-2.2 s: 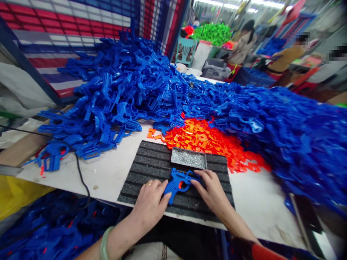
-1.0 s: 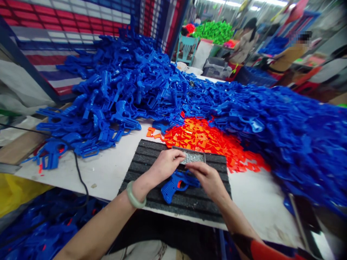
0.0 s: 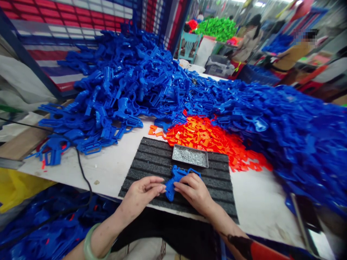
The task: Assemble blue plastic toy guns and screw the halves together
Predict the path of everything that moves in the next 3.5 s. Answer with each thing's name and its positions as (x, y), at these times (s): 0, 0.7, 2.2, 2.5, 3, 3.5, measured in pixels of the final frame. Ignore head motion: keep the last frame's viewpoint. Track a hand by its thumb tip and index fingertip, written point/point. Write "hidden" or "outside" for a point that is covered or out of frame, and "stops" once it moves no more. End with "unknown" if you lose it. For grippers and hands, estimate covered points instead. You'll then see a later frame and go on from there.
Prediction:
left hand: (163, 186)/(163, 183) (165, 193)/(170, 193) (188, 149)/(183, 151) (186, 151)/(187, 154) (176, 161)/(178, 158) (173, 164)/(171, 164)
right hand: (179, 187)/(174, 184) (192, 156)/(191, 157) (193, 174)/(190, 174) (192, 174)/(189, 174) (201, 165)/(195, 161) (192, 155)/(190, 157)

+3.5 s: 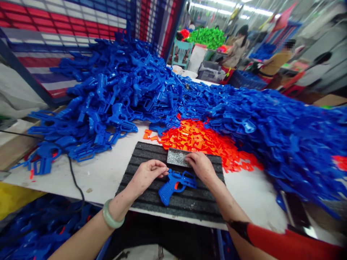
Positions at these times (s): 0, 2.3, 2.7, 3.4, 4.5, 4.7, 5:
blue toy gun with orange trigger: (173, 183) (173, 183) (173, 183) (173, 183) (182, 179) stops
red electric screwdriver: (285, 243) (285, 243) (285, 243) (279, 202) (285, 208) (279, 222) (277, 218)
right hand: (187, 158)/(184, 159) (195, 181)/(194, 182) (222, 182)/(212, 178) (234, 188)/(244, 174) (229, 186)/(238, 174) (228, 203)/(232, 186) (226, 199)/(231, 183)

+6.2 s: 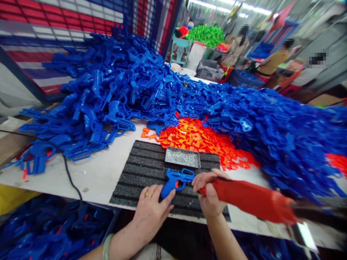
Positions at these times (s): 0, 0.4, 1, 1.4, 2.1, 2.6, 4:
red electric screwdriver: (249, 198) (251, 186) (283, 228) (283, 231) (265, 190) (237, 180) (227, 210)
left hand: (168, 201)/(175, 191) (172, 204)/(175, 191) (181, 193)/(177, 197) (182, 199)/(183, 199) (173, 201)/(176, 189) (169, 202)/(175, 191) (169, 201)/(175, 192)
right hand: (208, 181)/(215, 173) (213, 172)/(224, 161) (238, 207)/(243, 186) (238, 216)/(240, 191) (220, 177)/(228, 164) (201, 171)/(209, 166) (188, 193)/(194, 186)

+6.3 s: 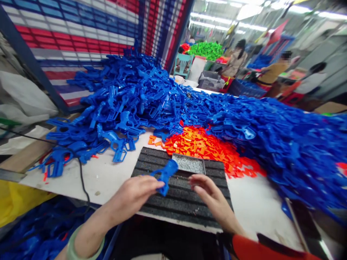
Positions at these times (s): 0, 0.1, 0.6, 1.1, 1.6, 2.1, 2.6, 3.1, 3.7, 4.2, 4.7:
blue gun half shell, open inside: (165, 176) (174, 187) (171, 187) (168, 196) (168, 193) (168, 193) (172, 184) (172, 181) (169, 182) (172, 183) (175, 186)
orange plastic trigger: hidden hidden hidden hidden hidden (187, 164) (174, 195) (173, 191) (172, 190) (170, 187) (177, 188)
left hand: (152, 188)/(163, 183) (162, 199)/(174, 200) (162, 179)/(160, 171) (177, 190)/(178, 179) (179, 172)/(181, 176) (189, 157)/(187, 158) (177, 201)/(177, 195) (173, 194)/(176, 188) (172, 197)/(174, 190) (169, 196)/(173, 186) (172, 209)/(173, 192)
right hand: (199, 186)/(194, 178) (190, 192)/(187, 176) (188, 199)/(190, 190) (194, 151)/(192, 149) (194, 150)/(192, 149) (192, 170)/(187, 166) (181, 195)/(178, 193) (178, 188)/(175, 187) (176, 188)/(174, 188) (176, 189)/(173, 187) (209, 153)/(207, 150)

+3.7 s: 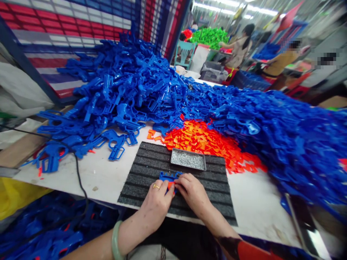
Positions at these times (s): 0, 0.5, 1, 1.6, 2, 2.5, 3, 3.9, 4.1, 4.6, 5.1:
blue gun half shell, open inside: (169, 178) (171, 180) (175, 183) (175, 182) (175, 182) (171, 197) (175, 191) (173, 187) stops
blue gun cover half: hidden hidden hidden hidden (223, 144) (185, 161) (175, 185) stops
left hand: (172, 193)/(174, 186) (169, 193)/(173, 182) (171, 205)/(173, 188) (170, 203)/(173, 188) (170, 203)/(172, 189) (186, 171)/(182, 167) (167, 194)/(163, 176) (170, 205)/(171, 191) (169, 205)/(172, 192) stops
right hand: (176, 185)/(173, 184) (176, 185)/(173, 183) (211, 149)/(209, 146) (230, 141)/(232, 139) (225, 153)/(225, 149) (202, 178)/(199, 170) (195, 187)/(188, 176) (190, 186)/(184, 175) (190, 188)/(185, 176) (191, 189)/(187, 177) (190, 182)/(190, 173)

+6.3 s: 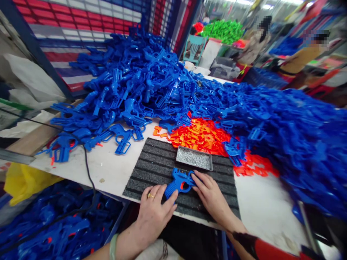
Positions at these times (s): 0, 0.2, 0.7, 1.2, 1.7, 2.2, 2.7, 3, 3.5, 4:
left hand: (175, 203)/(178, 192) (175, 204)/(177, 192) (188, 154)/(186, 156) (189, 151)/(189, 155) (185, 161)/(189, 159) (161, 191)/(163, 190) (165, 192)/(164, 194) (166, 197)/(169, 198) (165, 194)/(172, 191) (188, 156)/(185, 154)
right hand: (195, 188)/(191, 175) (199, 179)/(195, 170) (197, 159)/(196, 160) (200, 157)/(195, 154) (185, 187)/(178, 184) (179, 191)/(175, 190) (193, 166)/(189, 161) (194, 159)/(193, 160) (200, 157)/(195, 156) (202, 164)/(199, 163)

